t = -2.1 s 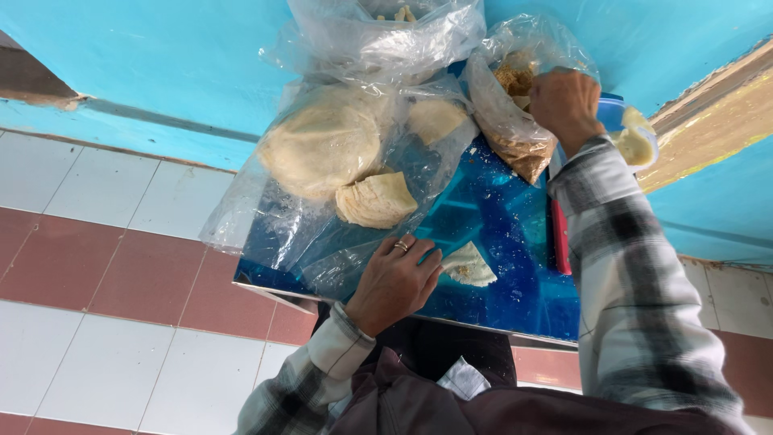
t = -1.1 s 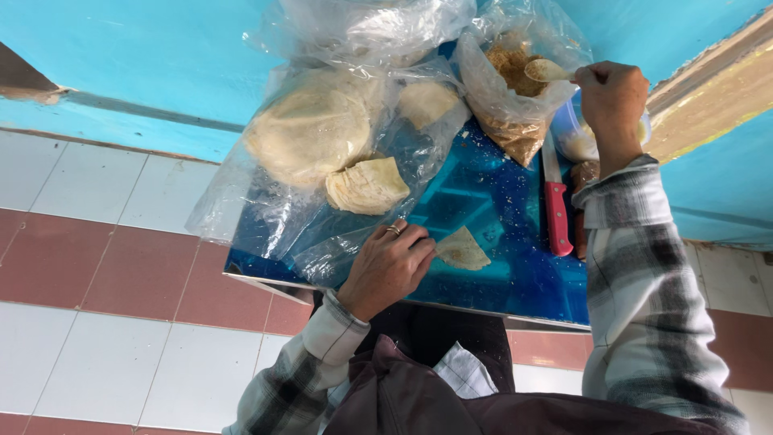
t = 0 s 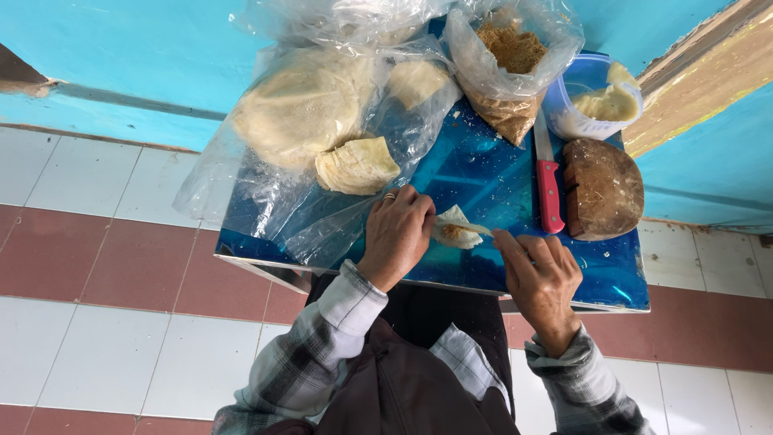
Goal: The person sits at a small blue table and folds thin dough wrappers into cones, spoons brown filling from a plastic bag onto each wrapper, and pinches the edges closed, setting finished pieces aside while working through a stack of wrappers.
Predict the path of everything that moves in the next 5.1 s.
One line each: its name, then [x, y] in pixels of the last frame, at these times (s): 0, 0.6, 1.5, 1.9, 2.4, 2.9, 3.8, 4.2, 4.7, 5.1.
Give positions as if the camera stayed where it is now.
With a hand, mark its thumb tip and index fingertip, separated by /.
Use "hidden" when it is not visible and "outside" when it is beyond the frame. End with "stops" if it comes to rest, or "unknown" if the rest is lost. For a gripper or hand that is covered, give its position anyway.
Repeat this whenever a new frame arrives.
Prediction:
cream plastic spoon: [467, 227] [521, 139] hidden hidden hidden hidden hidden hidden hidden hidden
left hand: [433, 218]/[428, 215] [428, 222]/[420, 213] [421, 222]/[417, 218] [421, 222]/[416, 219] [422, 224]/[415, 220] [422, 225]/[416, 219] [426, 225]/[418, 223] [435, 229]/[431, 216] [441, 235]/[444, 216] [440, 232]/[445, 219]
right hand: [500, 246]/[497, 231] [552, 157]/[548, 155] [567, 130]/[569, 111] [592, 128]/[587, 111] [474, 229]/[447, 207] [487, 215]/[453, 203] [467, 242]/[476, 236] [469, 238]/[483, 222] [458, 230]/[471, 214] [457, 241]/[464, 222]

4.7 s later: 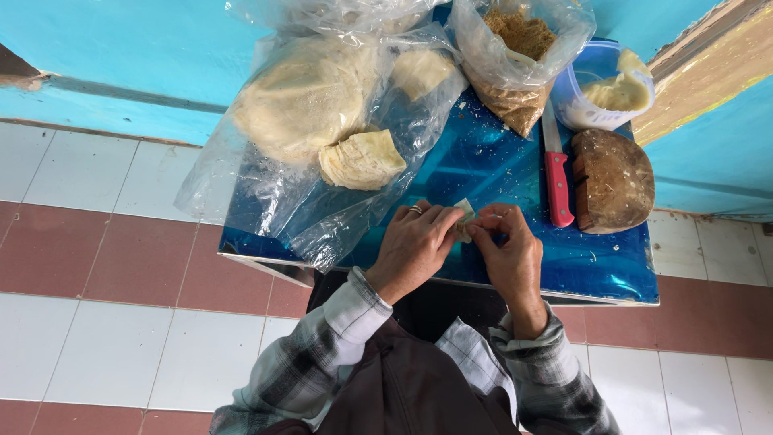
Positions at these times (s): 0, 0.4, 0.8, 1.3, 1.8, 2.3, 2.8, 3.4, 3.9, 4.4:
thin triangular dough wrapper: [463, 220] [464, 219] [464, 219] [464, 216] [460, 213] [462, 212] hidden hidden [462, 208] [468, 197]
left hand: [456, 232]/[459, 213] [455, 229]/[461, 217] [452, 235]/[450, 227] [454, 229]/[453, 223] [454, 217]/[454, 209] [456, 222]/[458, 208] [456, 220]/[456, 213] [455, 220]/[460, 209] [457, 215]/[458, 206] [456, 202]/[462, 194]
right hand: [472, 227]/[486, 211] [472, 238]/[479, 219] [465, 244]/[475, 219] [468, 228]/[469, 212] [463, 225]/[465, 216] [464, 231]/[467, 221] [463, 217]/[468, 211] [467, 215]/[473, 206] [471, 214]/[475, 205] [481, 211]/[475, 189]

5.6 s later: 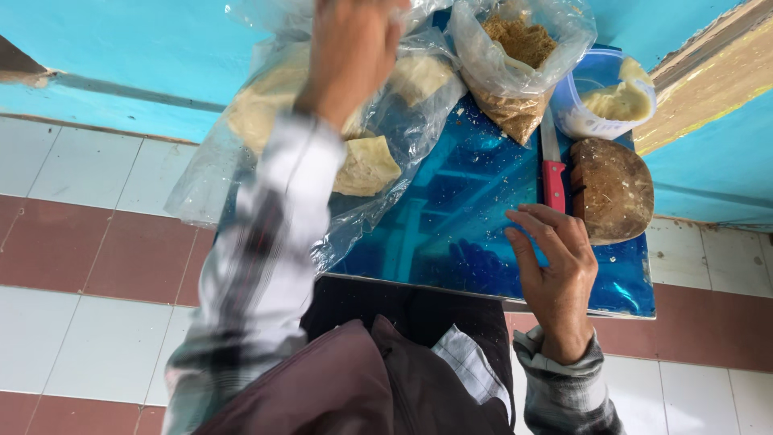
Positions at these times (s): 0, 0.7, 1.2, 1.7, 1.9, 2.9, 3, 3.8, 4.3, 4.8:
thin triangular dough wrapper: hidden [371, 155] [370, 154] [368, 155] [370, 155] [371, 151] [370, 151] [485, 188] [446, 248] [446, 248]
left hand: [400, 59]/[408, 47] [363, 156]/[366, 138] [366, 176]/[366, 163] [363, 188]/[367, 165] [362, 186]/[365, 165] [370, 187]/[367, 172] [370, 189]/[368, 173] [350, 182]/[358, 166] [421, 272]/[429, 257] [416, 275]/[426, 257]
right hand: [507, 231]/[511, 213] [389, 167]/[389, 154] [384, 165]/[382, 155] [381, 165]/[382, 157] [387, 160]/[387, 154] [387, 151]/[391, 149] [386, 153]/[392, 147] [487, 190]/[486, 183] [485, 253]/[489, 228] [580, 130]/[592, 109]

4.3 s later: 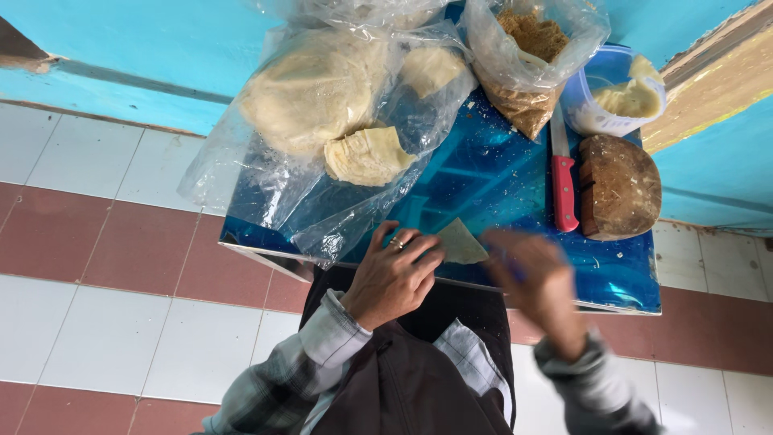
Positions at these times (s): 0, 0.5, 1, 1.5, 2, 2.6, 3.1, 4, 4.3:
right hand: [496, 250]/[502, 225] [588, 129]/[601, 109] [612, 136]/[617, 112] [501, 241]/[468, 219] [507, 228]/[477, 213] [488, 249]/[452, 232] [494, 252]/[459, 232] [555, 42]/[557, 33] [547, 47]/[546, 44]

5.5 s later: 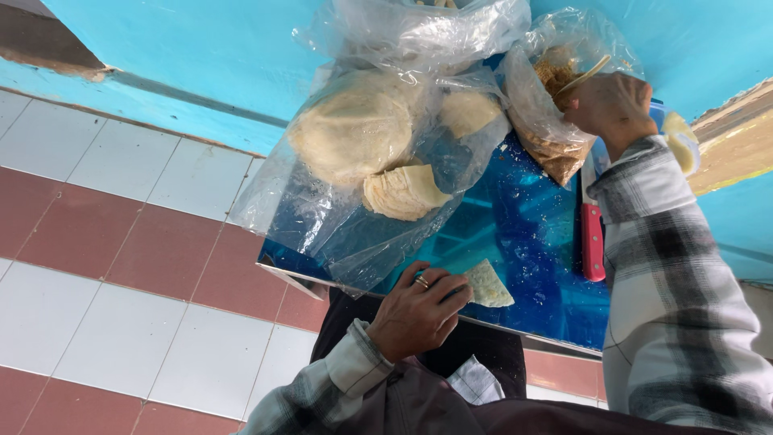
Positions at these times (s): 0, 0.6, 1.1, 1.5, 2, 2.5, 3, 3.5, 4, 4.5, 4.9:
translucent white plastic spoon: hidden [569, 98] [568, 111] [572, 103] [576, 101] [581, 98] [587, 101] [585, 104] [498, 271] [485, 290] [482, 294]
left hand: [456, 311]/[467, 295] [461, 289]/[452, 283] [466, 288]/[460, 279] [462, 287]/[459, 271] [457, 286]/[448, 276] [456, 284]/[447, 285] [456, 285]/[448, 286] [456, 285]/[448, 285] [454, 285]/[446, 284] [447, 285]/[440, 276] [446, 284]/[437, 283]
right hand: [571, 108]/[585, 107] [594, 92]/[589, 87] [583, 107]/[582, 106] [598, 98]/[594, 97] [565, 102]/[564, 101] [612, 99]/[607, 99] [617, 101]/[612, 99] [616, 102]/[610, 107] [526, 271]/[519, 272] [510, 297]/[510, 291] [506, 303]/[507, 296]

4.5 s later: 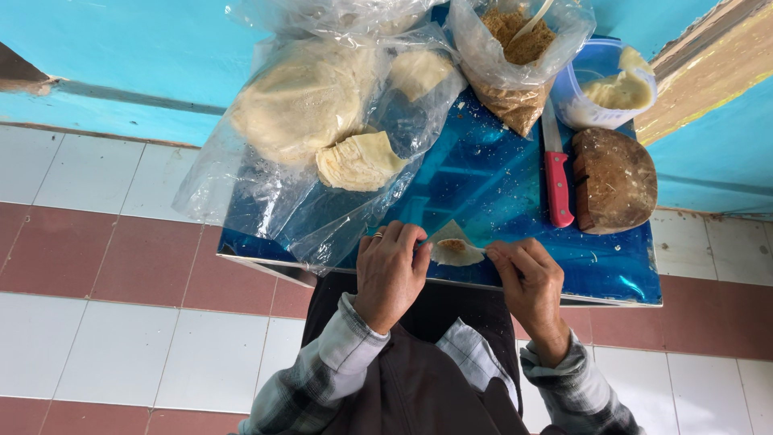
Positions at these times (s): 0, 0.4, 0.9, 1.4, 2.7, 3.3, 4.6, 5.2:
translucent white plastic spoon: [467, 248] [465, 252] [470, 255] [530, 187] hidden hidden hidden hidden
left hand: [429, 247]/[420, 238] [428, 247]/[419, 246] [428, 249]/[421, 247] [431, 251]/[421, 249] [435, 263]/[440, 242] [436, 258]/[442, 253] [441, 252]/[441, 244] [447, 234]/[444, 229]
right hand: [493, 251]/[492, 245] [489, 257]/[489, 249] [499, 260]/[497, 253] [571, 202]/[565, 195] [468, 260]/[481, 249] [453, 270]/[460, 252] [452, 247]/[455, 237] [456, 247]/[457, 239]

